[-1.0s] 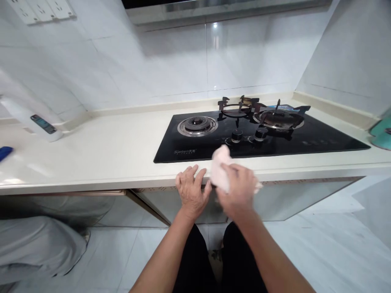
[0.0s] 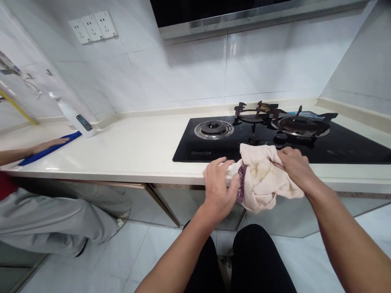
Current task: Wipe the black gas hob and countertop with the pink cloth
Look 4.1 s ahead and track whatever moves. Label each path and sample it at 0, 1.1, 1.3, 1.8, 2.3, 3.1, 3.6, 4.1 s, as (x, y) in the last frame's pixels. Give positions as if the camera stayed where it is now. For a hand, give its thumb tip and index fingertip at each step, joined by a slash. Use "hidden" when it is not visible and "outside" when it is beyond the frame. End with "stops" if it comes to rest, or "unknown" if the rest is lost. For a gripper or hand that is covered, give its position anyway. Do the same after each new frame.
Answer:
pink cloth: (264, 177) (234, 172) (246, 172) (172, 173) (241, 175) (190, 170) (189, 175) (160, 175)
left hand: (237, 177)/(236, 164) (249, 188)/(246, 173) (256, 190)/(256, 172) (176, 185)/(167, 171) (256, 194)/(247, 176) (195, 186)/(185, 173) (195, 191)/(185, 176) (161, 188)/(153, 175)
right hand: (268, 159)/(270, 162) (264, 161)/(263, 155) (266, 163)/(264, 156) stops

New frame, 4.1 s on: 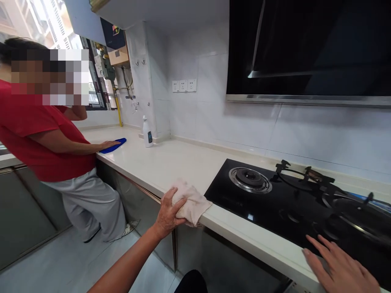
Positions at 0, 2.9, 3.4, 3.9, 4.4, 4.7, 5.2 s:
pink cloth: (191, 202) (279, 251) (218, 218) (244, 220) (232, 214) (239, 214) (305, 253)
left hand: (188, 215)/(186, 199) (284, 278)/(285, 258) (222, 222)/(222, 211) (259, 219)/(256, 204) (219, 189)/(223, 184) (223, 190)/(225, 188) (237, 207)/(234, 198)

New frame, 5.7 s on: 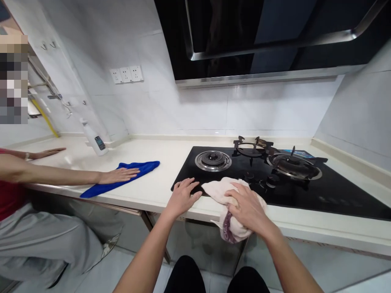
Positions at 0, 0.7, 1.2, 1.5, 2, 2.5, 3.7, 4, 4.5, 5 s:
pink cloth: (233, 207) (289, 214) (300, 213) (315, 215) (262, 208) (320, 226) (254, 217) (277, 223) (215, 205) (221, 202)
left hand: (200, 192)/(199, 183) (199, 191)/(198, 183) (198, 190)/(198, 182) (199, 190)/(198, 182) (199, 189)/(197, 182) (207, 195)/(207, 186) (203, 192)/(206, 188) (205, 193)/(207, 188) (200, 186)/(205, 185) (208, 190)/(207, 180)
right hand: (233, 205)/(225, 197) (280, 199)/(278, 195) (289, 202)/(286, 197) (310, 198)/(306, 194) (259, 213)/(257, 205) (321, 241)/(323, 223) (261, 230)/(255, 208) (267, 228)/(272, 208) (217, 196)/(220, 177) (237, 193)/(236, 183)

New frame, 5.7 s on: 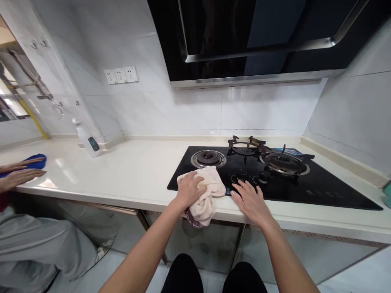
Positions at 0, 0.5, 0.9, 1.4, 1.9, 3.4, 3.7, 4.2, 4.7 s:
pink cloth: (202, 194) (215, 190) (214, 191) (213, 186) (181, 182) (174, 203) (174, 208) (146, 206) (224, 213)
left hand: (205, 188)/(205, 181) (225, 188)/(221, 178) (227, 183)/(224, 174) (219, 174)/(216, 168) (182, 171)/(180, 167) (176, 210)/(170, 199) (172, 222)/(170, 210) (145, 217)/(144, 203) (222, 230)/(224, 215)

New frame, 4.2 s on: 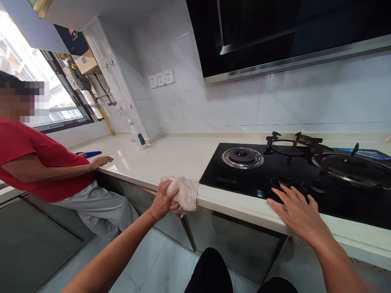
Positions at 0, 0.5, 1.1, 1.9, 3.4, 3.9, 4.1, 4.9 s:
pink cloth: (181, 194) (260, 215) (204, 199) (265, 219) (254, 196) (255, 197) (233, 192) (259, 199)
left hand: (180, 203)/(179, 191) (256, 233)/(260, 218) (200, 210)/(201, 199) (264, 231)/(272, 216) (257, 198)/(260, 179) (259, 193)/(260, 178) (231, 183)/(231, 170) (264, 207)/(263, 194)
right hand: (270, 201)/(272, 191) (276, 200)/(273, 191) (272, 201)/(271, 191) (278, 198)/(272, 192) (285, 193)/(276, 187) (284, 195)/(276, 188) (282, 195)/(274, 189) (285, 196)/(279, 189)

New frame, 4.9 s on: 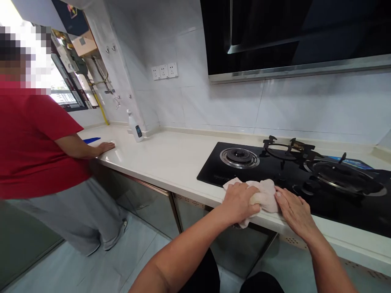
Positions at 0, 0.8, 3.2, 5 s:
pink cloth: (253, 198) (233, 188) (196, 165) (159, 179)
left hand: (257, 205)/(257, 193) (241, 181)/(241, 175) (204, 156)/(204, 153) (158, 171)/(161, 168)
right hand: (278, 196)/(272, 189) (271, 202)/(268, 191) (266, 203)/(267, 194) (271, 204)/(269, 195)

